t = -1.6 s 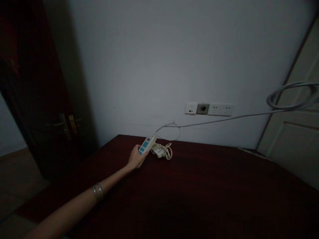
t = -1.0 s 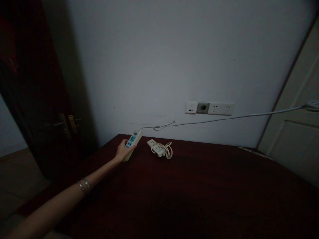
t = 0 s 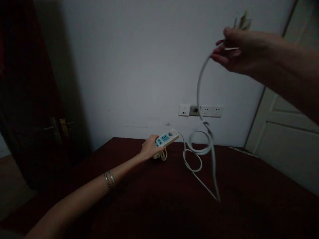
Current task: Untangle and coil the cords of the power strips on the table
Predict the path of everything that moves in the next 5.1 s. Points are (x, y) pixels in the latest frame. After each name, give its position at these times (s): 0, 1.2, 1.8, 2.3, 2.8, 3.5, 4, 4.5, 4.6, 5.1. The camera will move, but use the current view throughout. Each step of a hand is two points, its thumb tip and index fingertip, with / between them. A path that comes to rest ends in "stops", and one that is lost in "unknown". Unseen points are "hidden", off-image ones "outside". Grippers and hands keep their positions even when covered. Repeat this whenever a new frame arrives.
white power strip with blue sockets and grey cord: (164, 141) (154, 146) (153, 147) (162, 140) (169, 129) (185, 144) (168, 133) (167, 136) (173, 142) (187, 171)
left hand: (165, 148)/(160, 139) (156, 156)/(152, 145) (153, 153)/(148, 143) (164, 145)/(158, 134) (172, 137)/(163, 125) (183, 156)/(174, 132) (171, 140)/(160, 125) (166, 144)/(164, 132) (169, 151)/(171, 139) (177, 179)/(186, 167)

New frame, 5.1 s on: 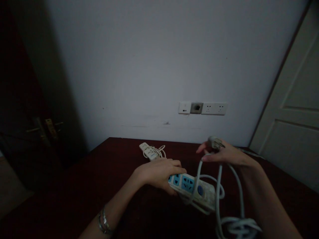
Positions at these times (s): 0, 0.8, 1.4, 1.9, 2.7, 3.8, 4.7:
white power strip with blue sockets and grey cord: (187, 185) (169, 189) (157, 138) (161, 142) (178, 197) (158, 151) (162, 154)
left hand: (175, 194)/(187, 179) (156, 192)/(174, 178) (158, 139)/(159, 136) (162, 149)/(159, 139) (161, 205)/(183, 190) (155, 155)/(164, 144) (158, 154)/(166, 144)
right hand: (202, 160)/(199, 153) (190, 165)/(188, 164) (181, 157)/(180, 156) (183, 172)/(181, 168) (195, 176)/(192, 172) (190, 141)/(190, 132) (185, 145)/(184, 143)

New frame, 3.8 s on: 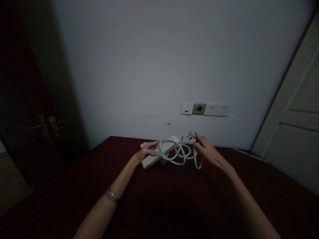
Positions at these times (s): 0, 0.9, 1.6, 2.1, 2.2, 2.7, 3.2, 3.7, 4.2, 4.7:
white power strip with blue sockets and grey cord: (160, 151) (164, 154) (166, 154) (165, 152) (165, 149) (157, 143) (153, 140) (182, 172) (187, 153) (166, 147)
left hand: (157, 155)/(165, 144) (160, 154)/(168, 145) (168, 154)/(168, 141) (169, 151)/(164, 140) (167, 148)/(161, 138) (160, 148)/(154, 138) (159, 144)/(153, 133) (179, 175)/(187, 163) (184, 164)/(178, 144) (168, 144)/(160, 141)
right hand: (192, 142)/(192, 133) (188, 146)/(187, 144) (187, 147)/(183, 136) (188, 146)/(182, 137) (182, 150)/(175, 142) (176, 151)/(172, 152) (184, 154)/(179, 158) (208, 129)/(204, 129) unknown

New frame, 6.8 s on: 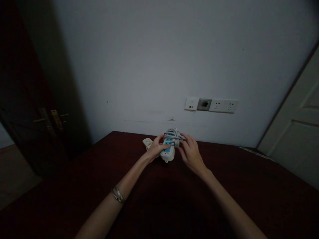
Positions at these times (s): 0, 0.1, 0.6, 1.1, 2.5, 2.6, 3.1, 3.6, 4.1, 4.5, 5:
white power strip with blue sockets and grey cord: (169, 146) (169, 147) (174, 154) (177, 164) (176, 168) (176, 168) (175, 169) (177, 169) (176, 167) stops
left hand: (172, 145)/(168, 136) (172, 147)/(168, 138) (177, 155)/(174, 146) (181, 170)/(178, 160) (176, 159)/(179, 157) (176, 159)/(178, 157) (176, 160)/(176, 158) (184, 170)/(180, 158) (180, 169)/(179, 156) (180, 165)/(179, 154) (178, 163)/(178, 155)
right hand: (180, 148)/(177, 143) (180, 150)/(176, 145) (183, 156)/(182, 154) (186, 168)/(183, 165) (188, 171)/(185, 164) (189, 170)/(185, 165) (188, 182)/(190, 182) (185, 180)/(184, 175) (188, 172)/(187, 168) (184, 172)/(186, 165) (188, 166)/(189, 159)

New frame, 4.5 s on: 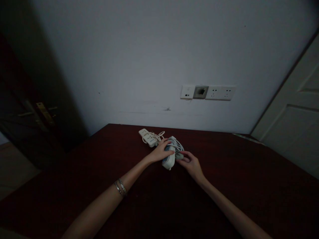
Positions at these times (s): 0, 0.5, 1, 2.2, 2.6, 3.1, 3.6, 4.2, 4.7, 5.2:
white power strip with blue sockets and grey cord: (170, 154) (172, 153) (182, 157) (174, 156) (173, 157) stops
left hand: (173, 152)/(173, 143) (172, 151)/(172, 143) (177, 157)/(179, 149) (174, 146)/(175, 148) (174, 149)/(176, 150) (180, 155)/(174, 152) (179, 157)/(172, 153) (179, 158)/(173, 153) (178, 160)/(172, 155) (178, 159)/(174, 157)
right hand: (178, 159)/(180, 153) (181, 153)/(183, 147) (186, 150)/(184, 145) (184, 152)/(178, 146) (184, 155)/(180, 148) (181, 158)/(179, 151) (180, 159)/(177, 151) (179, 160)/(179, 151) (178, 162)/(179, 154) (179, 161)/(182, 156)

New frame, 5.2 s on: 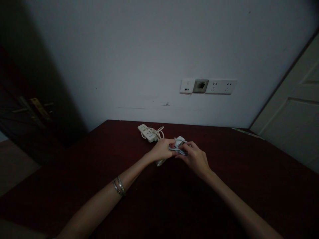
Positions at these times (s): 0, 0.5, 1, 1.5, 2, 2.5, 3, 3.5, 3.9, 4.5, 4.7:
left hand: (177, 154)/(172, 151) (178, 154)/(175, 152) (176, 157)/(175, 147) (174, 152)/(175, 144) (175, 149)/(173, 145) (174, 152)/(171, 147) (173, 154)/(171, 150) (173, 154)/(170, 149) (173, 154)/(169, 150) (172, 153)/(172, 149) (170, 151)/(172, 149)
right hand: (178, 155)/(180, 150) (180, 153)/(181, 151) (181, 151)/(183, 149) (181, 149)/(183, 146) (181, 149)/(182, 142) (179, 151)/(178, 142) stops

